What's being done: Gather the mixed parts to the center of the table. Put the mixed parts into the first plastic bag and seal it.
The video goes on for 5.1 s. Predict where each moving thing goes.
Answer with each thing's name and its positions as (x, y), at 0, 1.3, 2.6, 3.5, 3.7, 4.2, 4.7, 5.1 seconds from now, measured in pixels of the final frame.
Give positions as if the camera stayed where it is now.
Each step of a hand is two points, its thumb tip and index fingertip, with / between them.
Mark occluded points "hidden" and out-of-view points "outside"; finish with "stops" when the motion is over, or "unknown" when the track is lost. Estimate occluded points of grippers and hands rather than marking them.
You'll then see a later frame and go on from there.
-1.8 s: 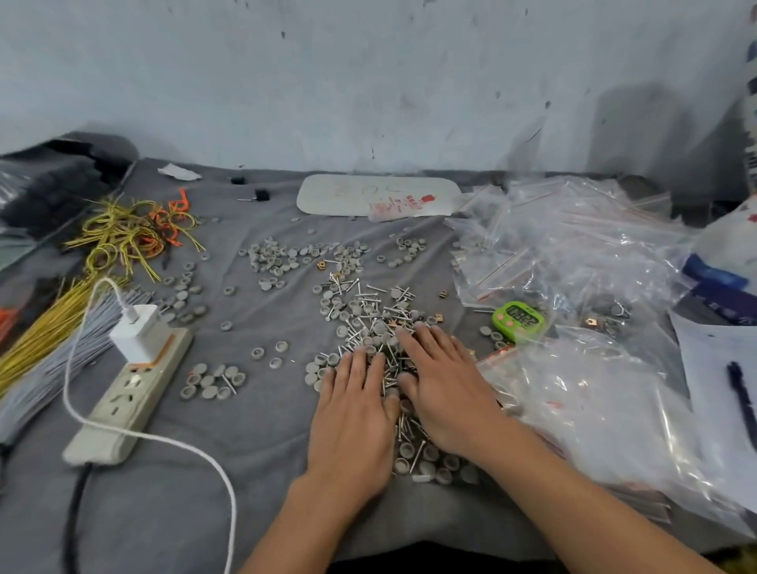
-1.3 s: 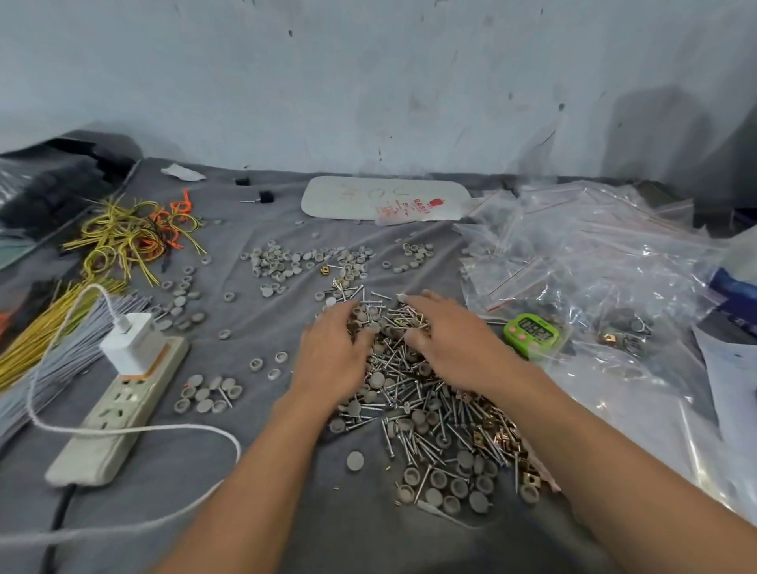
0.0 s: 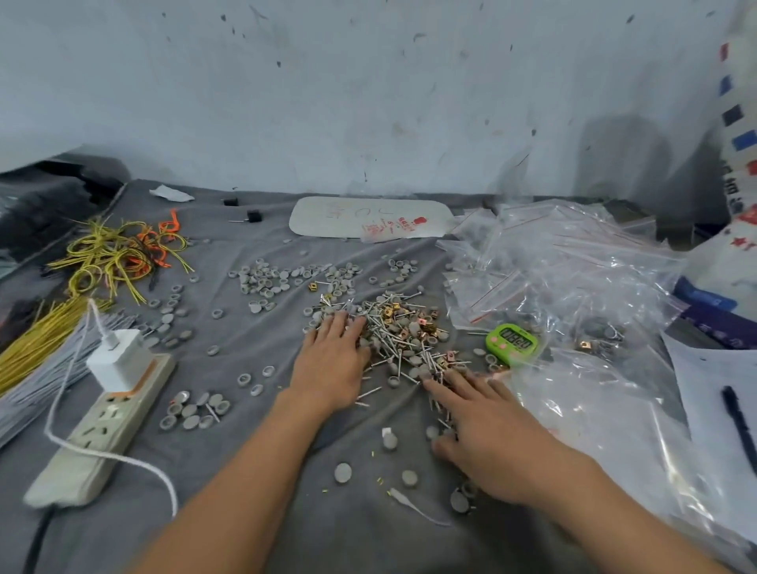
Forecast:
pile of mixed screws, grey caps and copper clips: (396, 343) (390, 345) (390, 352) (375, 348) (374, 348) (364, 342) (379, 347) (370, 334)
stack of clear zip bags: (603, 426) (611, 431) (636, 404) (628, 391) (624, 391) (629, 393) (626, 397) (652, 412)
left hand: (366, 341)/(363, 311) (363, 375)/(361, 379) (587, 459)/(579, 407) (621, 443)/(605, 392) (564, 411)/(562, 402) (446, 349)/(450, 338) (514, 383)/(515, 385) (453, 333)/(451, 337)
right hand: (431, 431)/(423, 367) (488, 379)/(467, 351) (609, 405)/(587, 386) (636, 405)/(633, 385) (635, 405)/(631, 386) (637, 405)/(637, 388) (631, 403)/(631, 380) (556, 417)/(558, 391)

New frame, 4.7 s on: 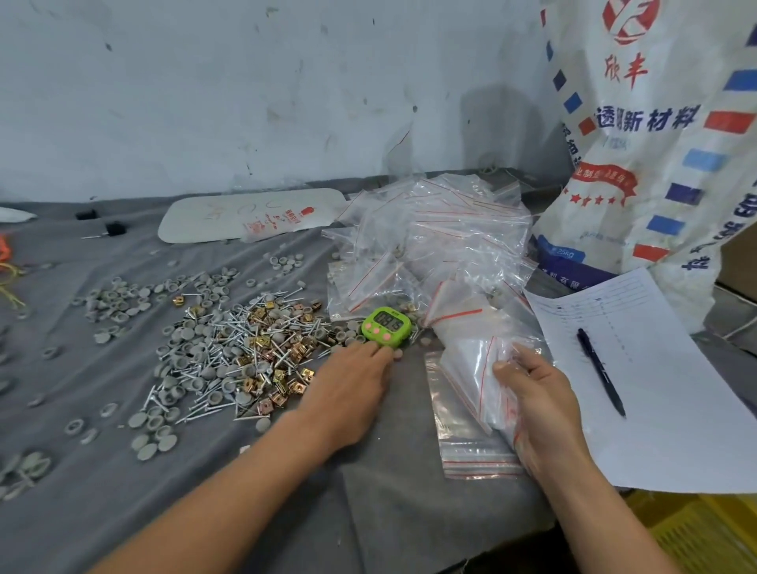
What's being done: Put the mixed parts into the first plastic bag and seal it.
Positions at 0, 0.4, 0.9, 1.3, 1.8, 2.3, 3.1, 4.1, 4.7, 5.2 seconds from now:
pile of mixed screws, grey caps and copper clips: (242, 357) (235, 345) (224, 335) stops
stack of clear zip bags: (485, 361) (501, 377) (460, 372) stops
small clear zip bag with red seal: hidden (412, 360) (309, 375) (223, 382) (226, 379) (222, 332) (167, 335) (198, 323) (211, 321) (198, 330)
left hand: (386, 368)/(388, 369) (323, 328)/(324, 332) (276, 390)/(280, 304) (191, 372)/(202, 342) (172, 394)/(158, 394) (249, 359)/(235, 351) (88, 294)/(66, 262) (159, 355)/(142, 309) (151, 332)/(165, 305) (163, 341)/(169, 342)
right hand: (488, 367)/(489, 344) (413, 397)/(418, 370) (327, 355)/(309, 365) (264, 330)/(248, 326) (261, 341)/(269, 330) (204, 383)/(213, 382) (200, 338)/(186, 352) (202, 364)/(167, 343) (215, 347)/(194, 337) (231, 331)/(232, 333)

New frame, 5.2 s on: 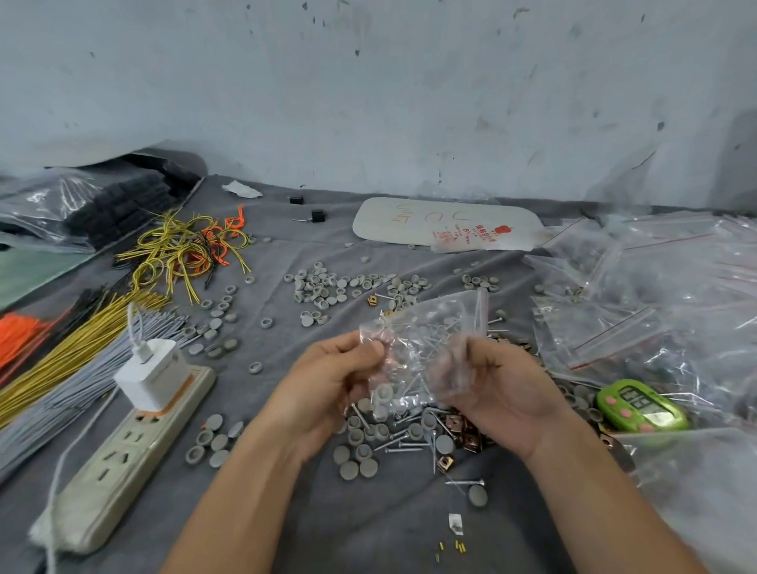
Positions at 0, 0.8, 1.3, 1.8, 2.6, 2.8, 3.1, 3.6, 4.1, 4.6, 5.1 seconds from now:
small clear zip bag with red seal: (423, 349) (415, 394) (390, 368) (346, 342) (409, 374) (403, 376) (383, 362) (366, 366) (369, 368) (381, 373) (301, 336)
left hand: (390, 353)/(394, 354) (435, 424)/(437, 306) (398, 394)/(407, 328) (400, 398)/(415, 299) (414, 405)/(417, 339) (422, 399)/(416, 338) (387, 382)/(382, 339) (367, 380)/(378, 340) (378, 384)/(386, 349) (403, 382)/(399, 349) (341, 316)/(323, 305)
right hand: (454, 360)/(464, 365) (389, 367)/(418, 375) (401, 370)/(422, 369) (391, 357)/(384, 349) (402, 374)/(394, 385) (399, 392)/(388, 380) (439, 349)/(421, 339) (410, 382)/(407, 388) (403, 374)/(406, 370) (391, 359)/(375, 350) (382, 406)/(376, 396)

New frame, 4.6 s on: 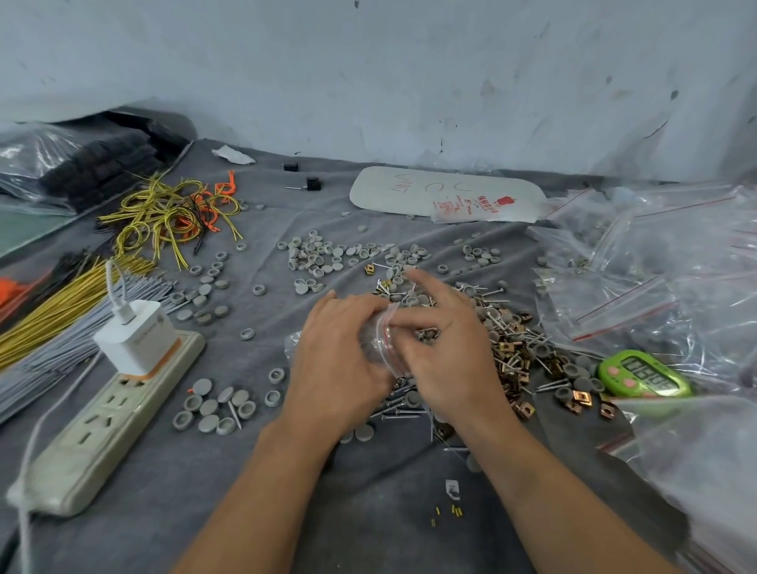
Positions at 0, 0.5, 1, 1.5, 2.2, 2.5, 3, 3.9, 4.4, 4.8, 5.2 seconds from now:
small clear zip bag with red seal: (378, 340) (294, 298) (399, 333) (361, 306) (368, 320) (378, 324) (386, 331) (356, 305) (358, 306) (390, 334) (359, 306)
left hand: (401, 349)/(398, 314) (336, 277)/(317, 267) (402, 351)/(398, 297) (391, 313)/(364, 280) (369, 358)/(370, 277) (376, 350)/(381, 289) (395, 352)/(400, 295) (372, 305)/(347, 274) (368, 311)/(345, 274) (399, 345)/(404, 295) (377, 302)/(346, 272)
right hand: (389, 325)/(373, 314) (378, 373)/(373, 363) (414, 305)/(413, 304) (429, 298)/(421, 289) (372, 374)/(381, 380) (412, 313)/(411, 319) (394, 340)/(381, 322) (385, 369)/(377, 366) (378, 352)/(374, 355) (389, 339)/(379, 324) (385, 336)/(384, 358)

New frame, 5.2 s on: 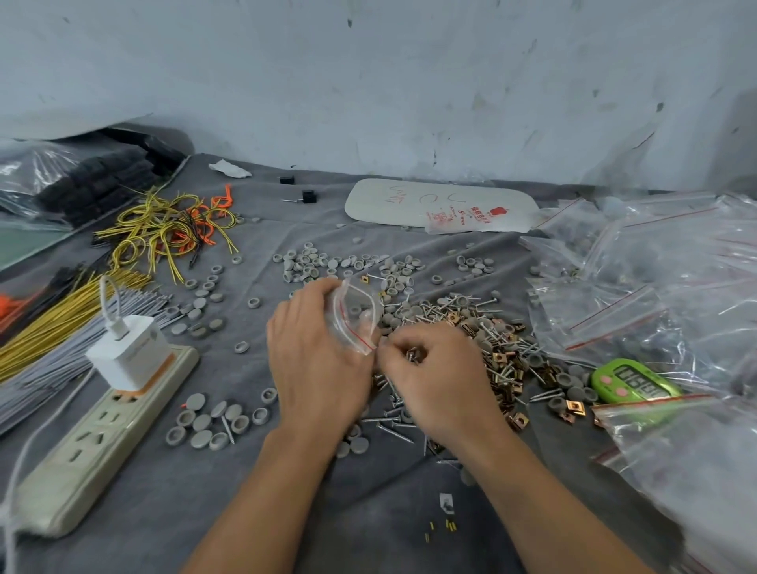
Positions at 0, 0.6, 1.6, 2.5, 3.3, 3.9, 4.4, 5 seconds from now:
small clear zip bag with red seal: (352, 318) (344, 313) (383, 351) (354, 316) (394, 342) (415, 349) (315, 277) (395, 300)
left hand: (370, 314)/(339, 285) (367, 317)/(330, 278) (398, 354)/(396, 320) (390, 331)/(362, 274) (407, 359)/(389, 294) (435, 371)/(421, 310) (366, 280)/(339, 247) (401, 308)/(400, 273)
right hand: (378, 348)/(377, 371) (358, 409)/(376, 410) (381, 347)/(372, 360) (439, 350)/(437, 346) (453, 321)/(446, 308) (401, 346)/(402, 360) (430, 336)/(432, 325) (452, 281)/(459, 272)

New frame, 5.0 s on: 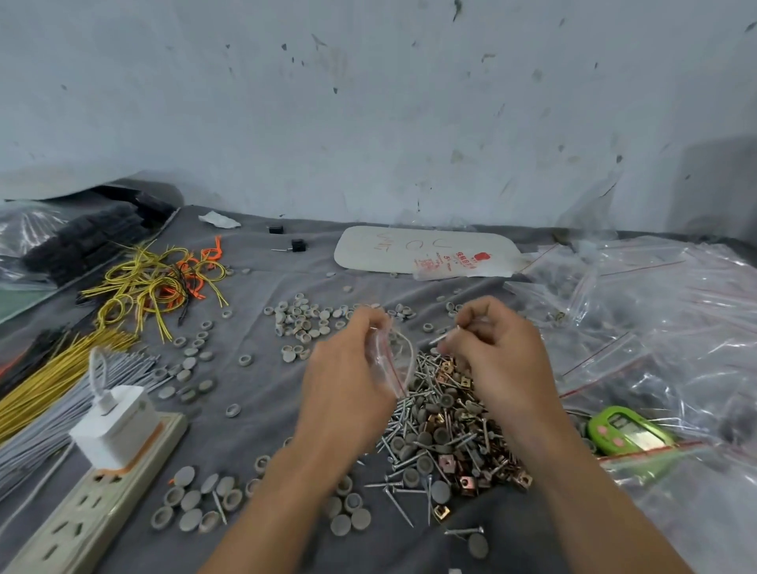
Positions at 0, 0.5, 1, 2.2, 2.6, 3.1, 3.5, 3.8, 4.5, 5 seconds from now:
small clear zip bag with red seal: (390, 359) (409, 387) (380, 361) (414, 395) (396, 377) (405, 383) (411, 388) (406, 391) (401, 379) (402, 382)
left hand: (396, 365)/(394, 332) (434, 414)/(419, 356) (406, 379)/(389, 347) (446, 430)/(433, 359) (428, 404)/(410, 353) (426, 404)/(417, 339) (435, 410)/(423, 363) (435, 413)/(423, 365) (426, 395)/(413, 356) (425, 396)/(414, 358)
right hand: (445, 338)/(452, 331) (402, 379)/(395, 370) (423, 379)/(428, 376) (419, 381)/(406, 375) (459, 361)/(446, 356) (439, 385)/(437, 384) (448, 355)/(448, 347) (407, 379)/(402, 369) (427, 394)/(434, 387) (446, 376)/(454, 386)

